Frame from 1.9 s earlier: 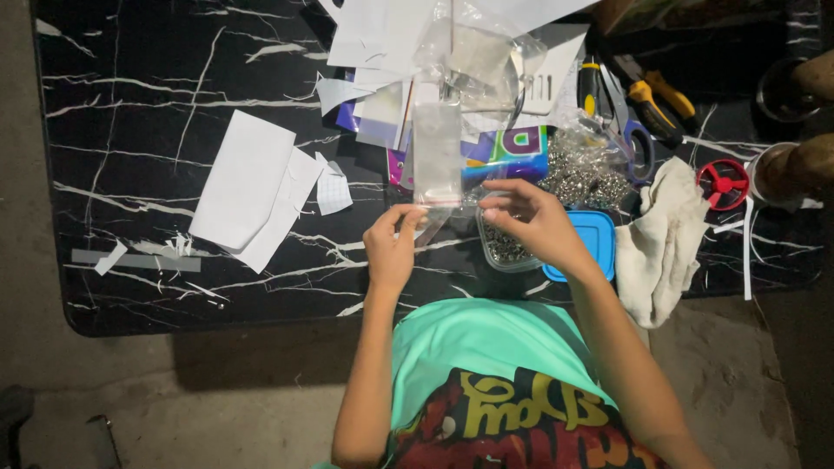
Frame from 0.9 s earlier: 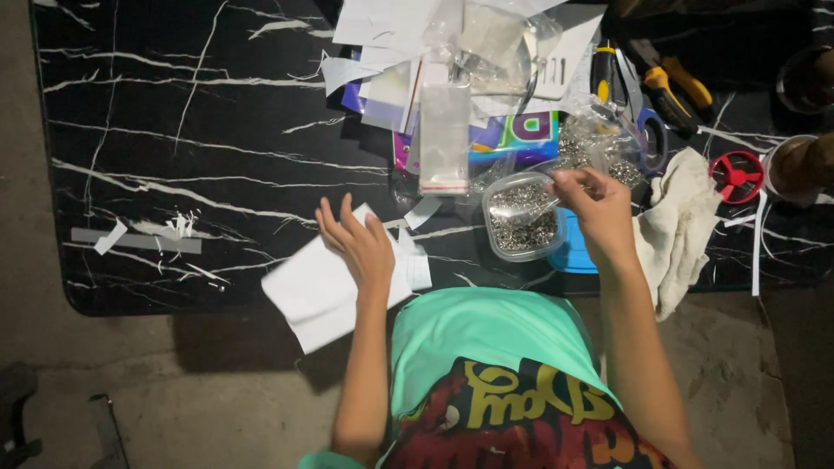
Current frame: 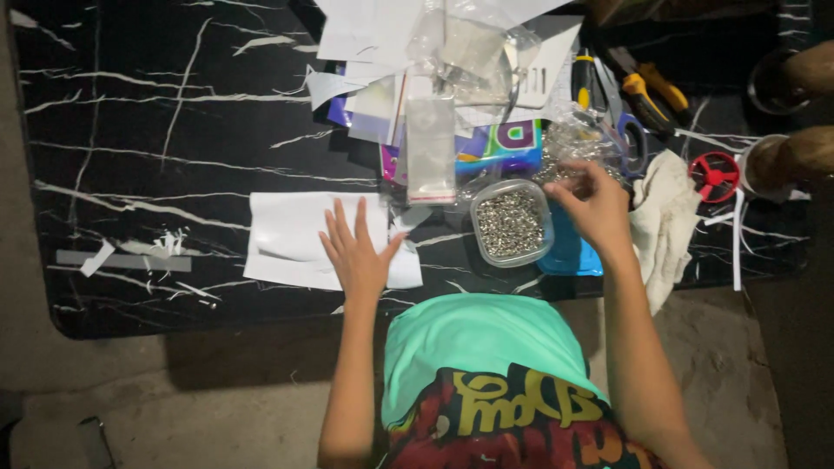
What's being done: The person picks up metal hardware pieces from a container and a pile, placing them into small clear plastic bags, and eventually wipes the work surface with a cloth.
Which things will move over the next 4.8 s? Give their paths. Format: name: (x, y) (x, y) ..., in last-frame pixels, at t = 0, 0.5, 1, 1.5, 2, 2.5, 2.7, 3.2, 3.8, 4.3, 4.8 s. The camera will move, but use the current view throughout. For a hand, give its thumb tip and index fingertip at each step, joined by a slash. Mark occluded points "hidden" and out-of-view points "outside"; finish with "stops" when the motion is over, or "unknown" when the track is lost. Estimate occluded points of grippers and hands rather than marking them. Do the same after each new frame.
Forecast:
folded white paper: (313, 240) (318, 224) (301, 206) (204, 208) (215, 200) (214, 187) (213, 185) (214, 146) (14, 256) (113, 245) (113, 203)
off-white cloth: (662, 228) (665, 217) (742, 251) (434, 270) (302, 250) (376, 252) (308, 244) (351, 266) (132, 196) (164, 212) (124, 217)
triangular white paper scrap: (404, 264) (404, 264) (358, 225) (215, 209) (170, 199) (170, 199) (170, 199) (170, 199) (39, 181) hidden hidden
left hand: (408, 238)/(361, 198) (414, 240)/(367, 195) (387, 216)/(350, 183) (260, 219)/(229, 194) (139, 261)/(94, 255) (180, 225)/(116, 198) (174, 201)/(104, 173) (132, 166)/(133, 160) (14, 315)/(13, 314) (102, 304)/(98, 308) (94, 268)/(99, 275)
right hand: (548, 190)/(559, 169) (636, 220)/(696, 191) (755, 238)/(782, 235) (458, 275)/(469, 244) (328, 255)/(340, 221) (394, 254)/(419, 232) (335, 248)/(353, 219) (378, 260)/(406, 249) (211, 213)/(210, 178) (242, 211)/(259, 183) (213, 224)/(224, 199)

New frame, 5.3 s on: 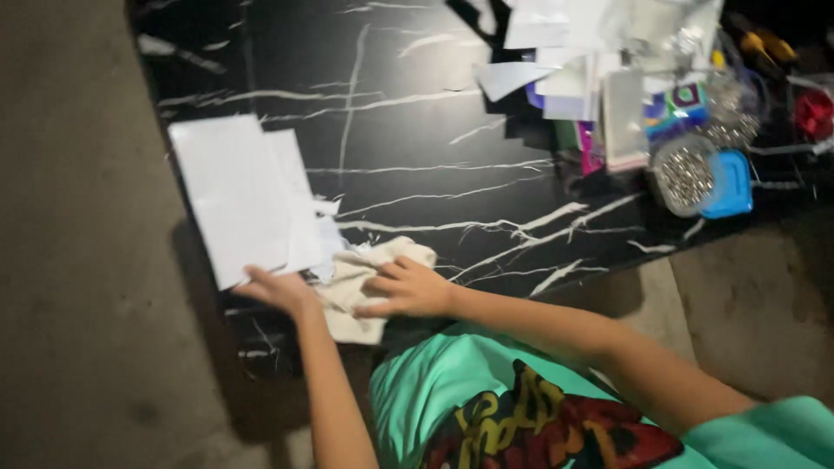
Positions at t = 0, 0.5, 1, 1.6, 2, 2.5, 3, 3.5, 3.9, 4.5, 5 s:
folded white paper: (244, 198) (221, 207) (146, 240) (238, 181) (327, 155) (277, 167) (232, 171) (323, 142) (396, 96) (303, 123) (322, 117)
off-white cloth: (371, 284) (334, 304) (299, 246) (312, 213) (403, 128) (453, 138) (302, 175) (432, 61) (586, 63) (429, 173) (432, 183)
small rectangular paper scrap: (375, 253) (375, 253) (375, 253) (375, 253) (375, 253) (444, 81) hidden hidden hidden hidden hidden
left hand: (248, 267)/(230, 274) (211, 281)/(206, 267) (191, 305)/(181, 301) (266, 261)/(245, 261) (343, 219)/(318, 214) (314, 222)/(291, 223) (298, 240)/(273, 241) (334, 206)/(311, 205) (394, 156)/(383, 149) (335, 172)/(319, 169) (354, 172)/(354, 170)
right hand: (384, 301)/(354, 313) (354, 321)/(336, 325) (295, 264)/(254, 250) (314, 254)/(279, 221) (407, 169)/(386, 135) (469, 172)/(444, 141) (315, 201)/(280, 164) (431, 84)/(414, 44) (564, 97)/(593, 41) (411, 152)/(409, 133) (435, 42)/(432, 35)

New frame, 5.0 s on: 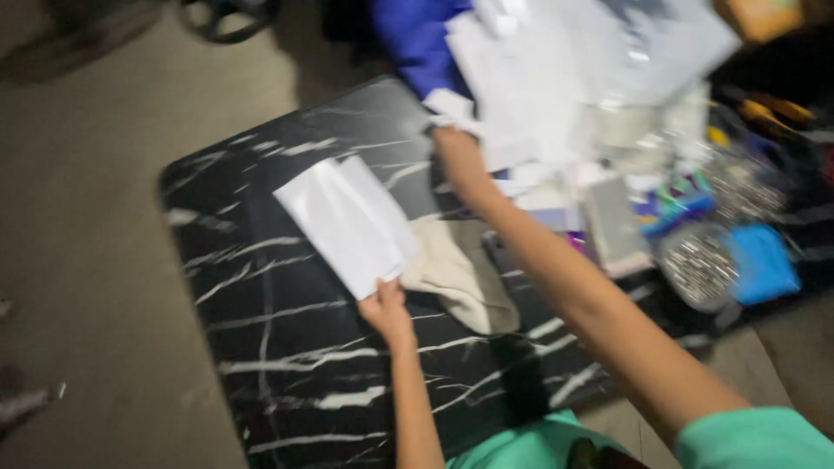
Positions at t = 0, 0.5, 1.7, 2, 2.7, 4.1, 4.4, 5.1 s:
folded white paper: (348, 224) (387, 201) (327, 300) (300, 325) (381, 237) (437, 180) (464, 218) (464, 218)
off-white cloth: (459, 271) (459, 271) (454, 234) (385, 292) (404, 190) (447, 188) stops
clear tub of metal pieces: (698, 264) (698, 264) (698, 264) (698, 264) (698, 264) (698, 264) (698, 264) (681, 289)
left hand: (382, 277)/(382, 273) (406, 259)/(397, 249) (358, 351)/(351, 343) (339, 375)/(332, 365) (402, 291)/(401, 286) (478, 248)/(457, 228) (595, 274)/(574, 265) (643, 306)/(623, 303)
right hand: (443, 152)/(440, 146) (778, 264)/(783, 258) (470, 298)/(453, 269) (425, 318)/(396, 313) (443, 227)/(426, 188) (791, 276)/(794, 264) (817, 228)/(811, 217) (708, 225)/(715, 167)

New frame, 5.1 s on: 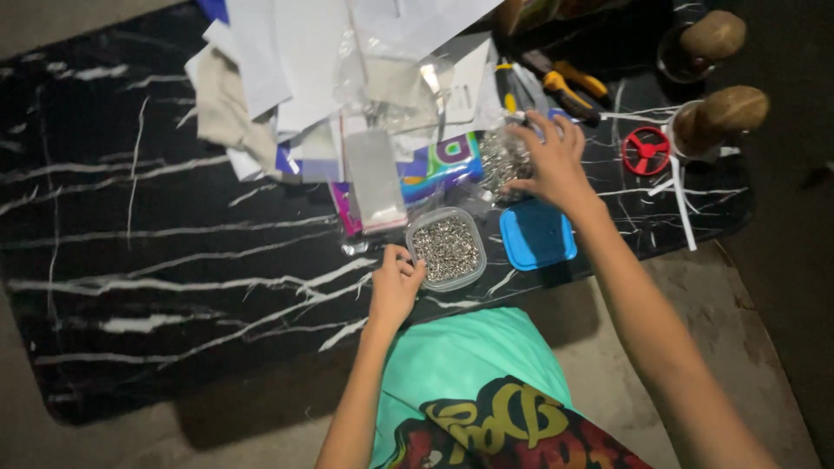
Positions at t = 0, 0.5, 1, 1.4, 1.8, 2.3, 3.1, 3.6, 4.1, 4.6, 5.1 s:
clear tub of metal pieces: (446, 249) (391, 285) (308, 302) (262, 276) (281, 265) (328, 276) (442, 261) (439, 271) stops
full clear bag of metal pieces: (506, 159) (507, 156) (510, 150) (508, 145) (509, 145) (511, 150) (477, 172) (356, 224) (322, 229) (327, 240) (336, 231)
left hand: (423, 264)/(407, 259) (368, 300)/(357, 294) (285, 315)/(284, 312) (244, 290)/(244, 289) (260, 279)/(260, 274) (305, 288)/(305, 282) (422, 270)/(414, 263) (358, 239)/(351, 215) (296, 239)/(302, 229) (312, 240)/(307, 229) (306, 221)/(313, 217)
right hand: (508, 193)/(509, 131) (502, 188)/(510, 137) (505, 188)/(509, 147) (502, 178)/(514, 151) (505, 176)/(513, 152) (519, 179)/(528, 158) (478, 185)/(482, 160) (351, 241)/(331, 199) (335, 231)/(336, 204) (329, 239)/(321, 221) (334, 228)/(329, 207)

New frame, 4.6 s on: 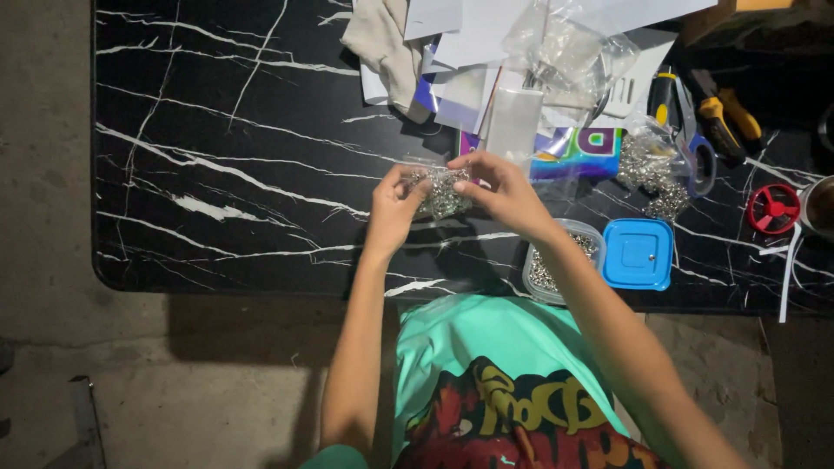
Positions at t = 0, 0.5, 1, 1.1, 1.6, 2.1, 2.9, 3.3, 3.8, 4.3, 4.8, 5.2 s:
full clear bag of metal pieces: (440, 190) (455, 184) (456, 178) (448, 175) (395, 171) (391, 184) (385, 172) (373, 151) (368, 143) stops
small clear bag of metal pieces: hidden hidden hidden hidden hidden hidden hidden hidden hidden (634, 147) (678, 168) (554, 206)
left hand: (429, 185)/(426, 172) (436, 164)/(441, 163) (450, 174)/(454, 161) (453, 182)/(445, 165) (385, 180)/(380, 166) (375, 193)/(369, 181) (376, 182)/(357, 165) (365, 159)/(352, 151) (364, 162)/(345, 149) (350, 169)/(339, 154) (355, 168)/(340, 157) (558, 230)/(560, 196)
right hand: (457, 189)/(452, 169) (469, 180)/(468, 157) (468, 173)/(462, 150) (463, 170)/(459, 146) (405, 185)/(407, 155) (411, 195)/(411, 170) (405, 187)/(398, 157) (399, 169)/(394, 133) (402, 174)/(391, 132) (622, 162)/(658, 135) (660, 166)/(676, 164) (570, 206)/(574, 191)

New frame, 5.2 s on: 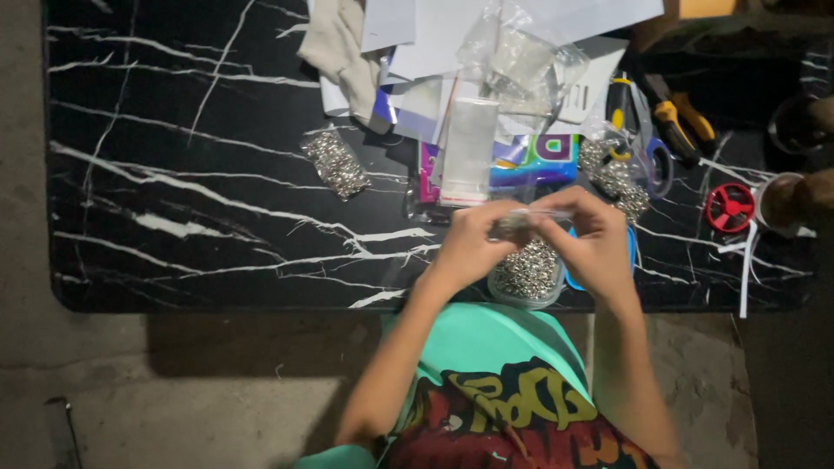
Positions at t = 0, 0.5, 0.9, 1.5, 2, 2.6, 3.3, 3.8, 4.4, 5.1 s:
small clear bag of metal pieces: (524, 221) (295, 183) (259, 179) (256, 168) (277, 166) (291, 166) stops
small clear bag of metal pieces: hidden hidden hidden hidden (618, 178) (625, 180) (617, 175) (616, 209) (390, 169) (293, 171)
left hand: (529, 244)/(530, 210) (318, 189)/(311, 186) (262, 184)/(247, 181) (260, 172)/(227, 175) (268, 177)/(250, 159) (282, 176)/(277, 159) (262, 172)/(259, 154) (532, 218)/(527, 163) (397, 189)/(393, 178) (294, 189)/(282, 182)
right hand: (539, 220)/(543, 206) (654, 214)/(668, 199) (648, 216)/(670, 200) (625, 206)/(645, 208) (630, 200)/(647, 201) (638, 200)/(649, 190) (628, 165)/(641, 158) (637, 196)/(642, 188) (639, 198)/(638, 187) (676, 200)/(676, 191)

